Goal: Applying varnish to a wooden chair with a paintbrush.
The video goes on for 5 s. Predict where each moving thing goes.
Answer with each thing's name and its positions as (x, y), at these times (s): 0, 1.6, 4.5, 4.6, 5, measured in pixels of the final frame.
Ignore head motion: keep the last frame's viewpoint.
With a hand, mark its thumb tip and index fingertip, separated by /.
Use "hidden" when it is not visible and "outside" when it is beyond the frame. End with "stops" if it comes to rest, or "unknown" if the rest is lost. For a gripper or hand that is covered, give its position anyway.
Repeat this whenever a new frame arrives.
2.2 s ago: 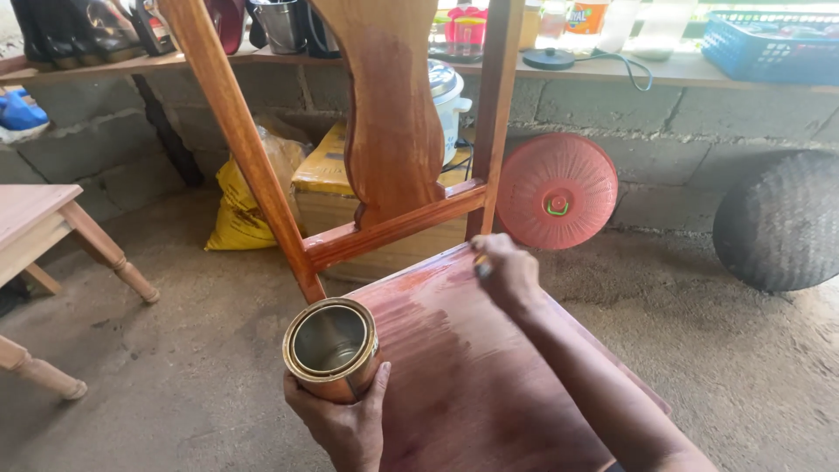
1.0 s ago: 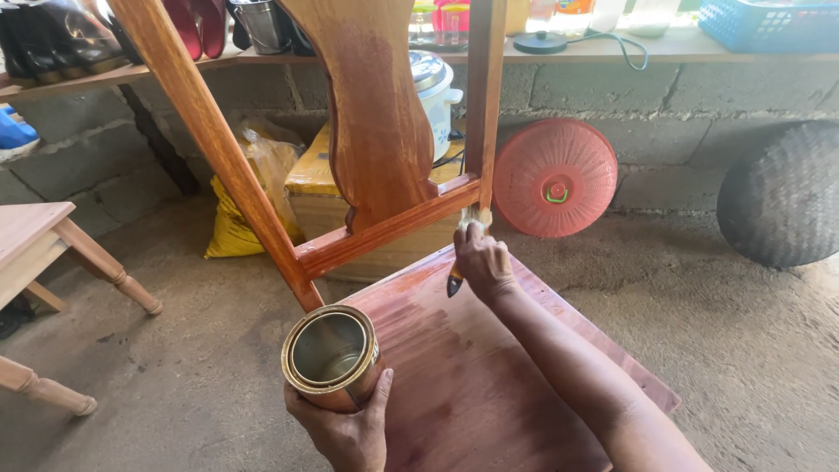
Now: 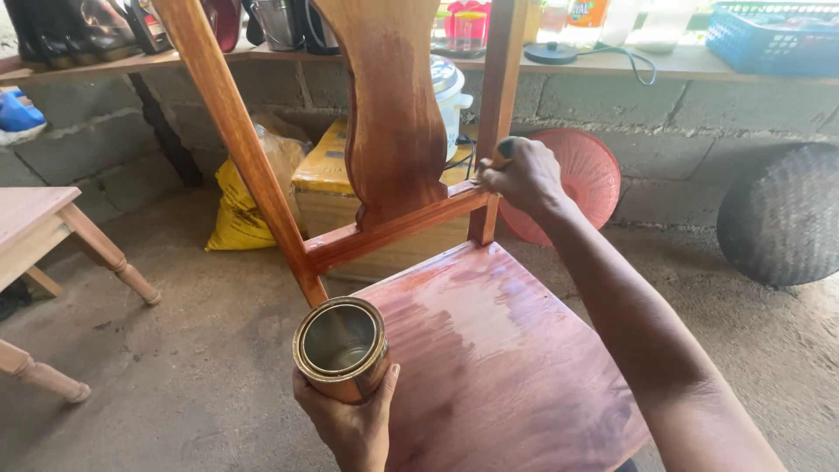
orange varnish can: (342, 349) hidden hidden hidden (351, 327)
yellow-handled paintbrush: (496, 160) (438, 172) (485, 28) outside (290, 69)
right hand: (483, 168)/(496, 165) (426, 196)/(424, 183) (461, 27)/(445, 32) (452, 6)/(439, 9) (288, 114)/(277, 69)

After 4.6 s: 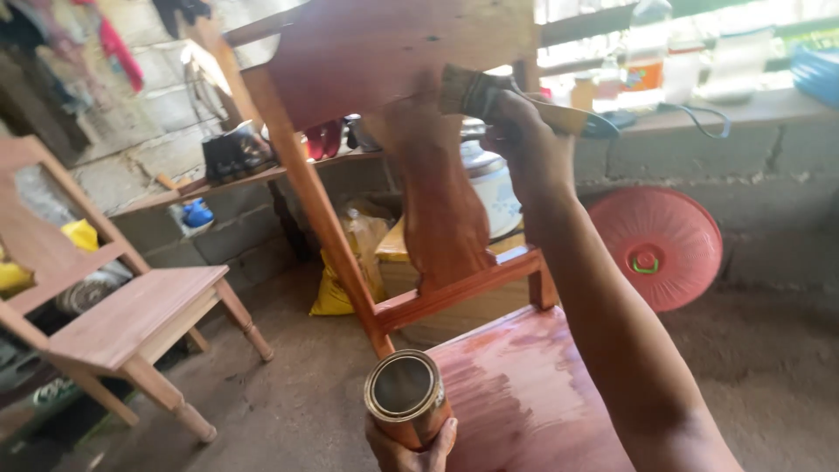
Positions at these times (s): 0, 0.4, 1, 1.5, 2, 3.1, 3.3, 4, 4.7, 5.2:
orange varnish can: hidden (420, 383) (415, 388) (414, 391) (412, 392) (370, 403) (370, 401) (372, 411) (384, 409) (382, 409)
yellow-handled paintbrush: (522, 108) (378, 170) (381, 171) (411, 92) (455, 155) (433, 340) (419, 369) (403, 295) (544, 249) (517, 243)
right hand: (499, 115)/(489, 117) (375, 201)/(369, 171) (382, 183)/(378, 168) (388, 114)/(398, 94) (429, 178)/(447, 162) (426, 339)/(425, 326) (420, 358)/(414, 348) (400, 289)/(403, 291) (532, 247)/(536, 250) (513, 250)/(525, 249)

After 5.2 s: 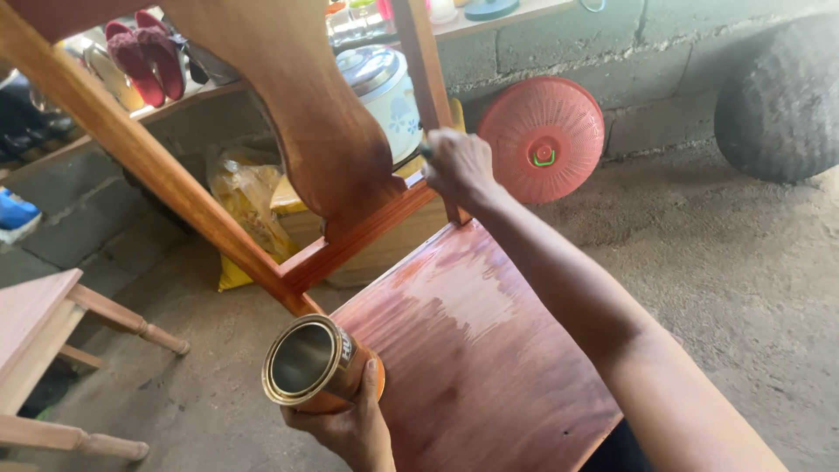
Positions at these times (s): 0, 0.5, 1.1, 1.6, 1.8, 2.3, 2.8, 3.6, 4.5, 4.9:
orange varnish can: (320, 367) (313, 366) (335, 357) (394, 369) (390, 369) (405, 378) (421, 383) (346, 351) (335, 350) (333, 350)
yellow-handled paintbrush: (427, 152) (393, 233) (444, 282) (505, 304) (555, 324) (460, 416) (481, 394) (551, 264) (463, 340) (529, 253)
left hand: (369, 364)/(287, 390) (369, 364)/(281, 389) (387, 364)/(294, 377) (421, 378)/(352, 367) (416, 380)/(351, 370) (414, 392)/(372, 390) (417, 402)/(414, 391) (394, 362)/(303, 369) stops
right hand: (425, 161)/(437, 157) (377, 242)/(390, 234) (430, 295)/(438, 292) (485, 314)/(493, 305) (516, 321)/(521, 292) (434, 422)/(448, 383) (465, 400)/(455, 367) (526, 271)/(526, 264) (462, 331)/(459, 323) (509, 261)/(511, 257)

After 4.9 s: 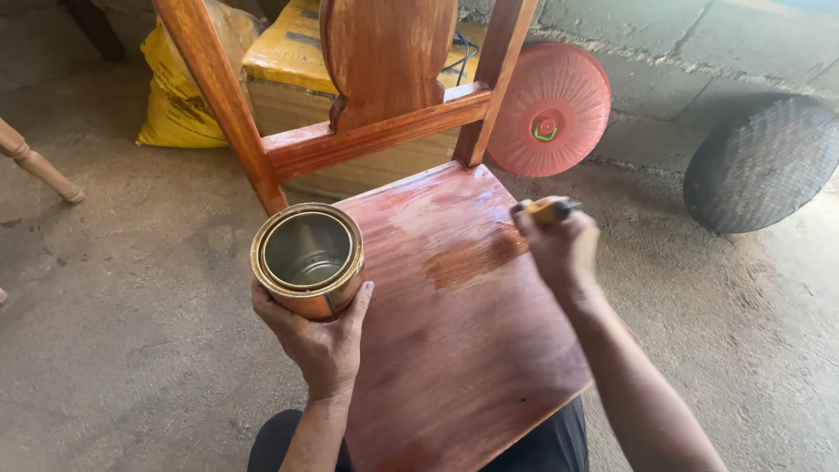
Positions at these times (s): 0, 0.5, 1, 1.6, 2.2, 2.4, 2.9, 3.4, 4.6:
yellow-handled paintbrush: (540, 215) (524, 196) (434, 204) (408, 200) (389, 211) (461, 183) (398, 217) (478, 174) (520, 162)
right hand: (517, 218)/(520, 215) (502, 197)/(505, 196) (416, 214)/(418, 212) (393, 210)/(401, 217) (392, 214)/(397, 210) (443, 185)/(444, 188) (401, 223)/(407, 216) (467, 176)/(477, 176) (504, 160)/(507, 163)

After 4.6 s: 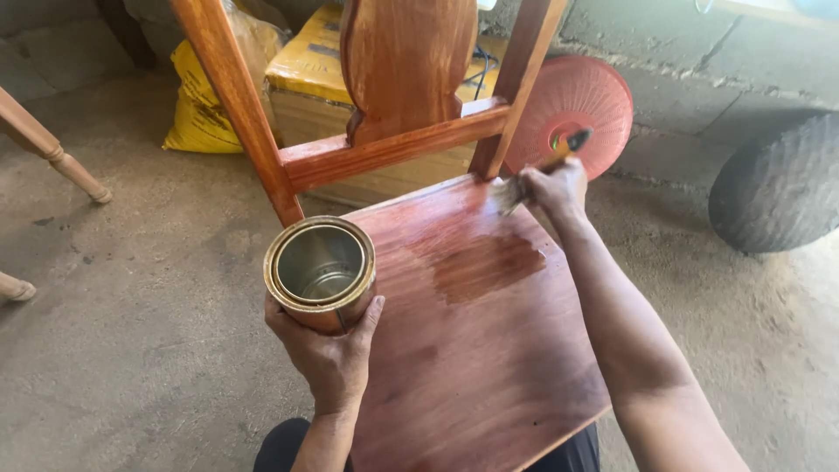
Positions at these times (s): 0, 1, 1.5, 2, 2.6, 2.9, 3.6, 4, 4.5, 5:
yellow-handled paintbrush: (537, 172) (518, 276) (572, 240) (598, 207) (575, 193) (575, 194) (615, 238) (511, 268) (539, 241) (441, 244)
right hand: (521, 170)/(524, 173) (518, 277)/(518, 271) (564, 235)/(566, 232) (575, 205)/(576, 201) (557, 192)/(561, 187) (556, 196)/(563, 193) (594, 235)/(597, 233) (507, 259)/(516, 266) (522, 241)/(522, 241) (429, 251)/(432, 250)

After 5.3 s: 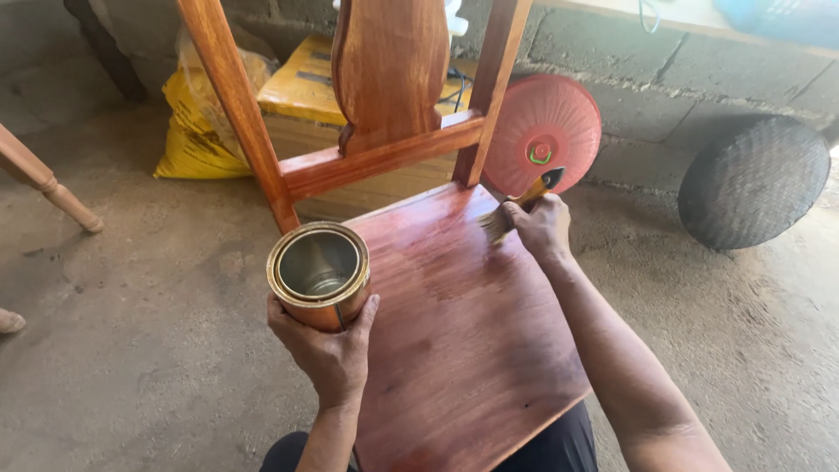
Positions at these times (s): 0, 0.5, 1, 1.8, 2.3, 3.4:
orange varnish can: (320, 275) (318, 277) (218, 354) (274, 289) (317, 270) (360, 296)
yellow-handled paintbrush: (522, 205) (451, 216) (359, 244) (380, 192) (424, 234) (565, 382)
left hand: (376, 299)/(281, 285) (374, 298)/(279, 287) (286, 355)/(165, 363) (328, 316)/(249, 289) (370, 305)/(286, 273) (391, 325)/(333, 294)
right hand: (503, 204)/(511, 206) (442, 216)/(442, 220) (356, 246)/(360, 250) (377, 196)/(385, 194) (417, 242)/(430, 241) (572, 386)/(573, 382)

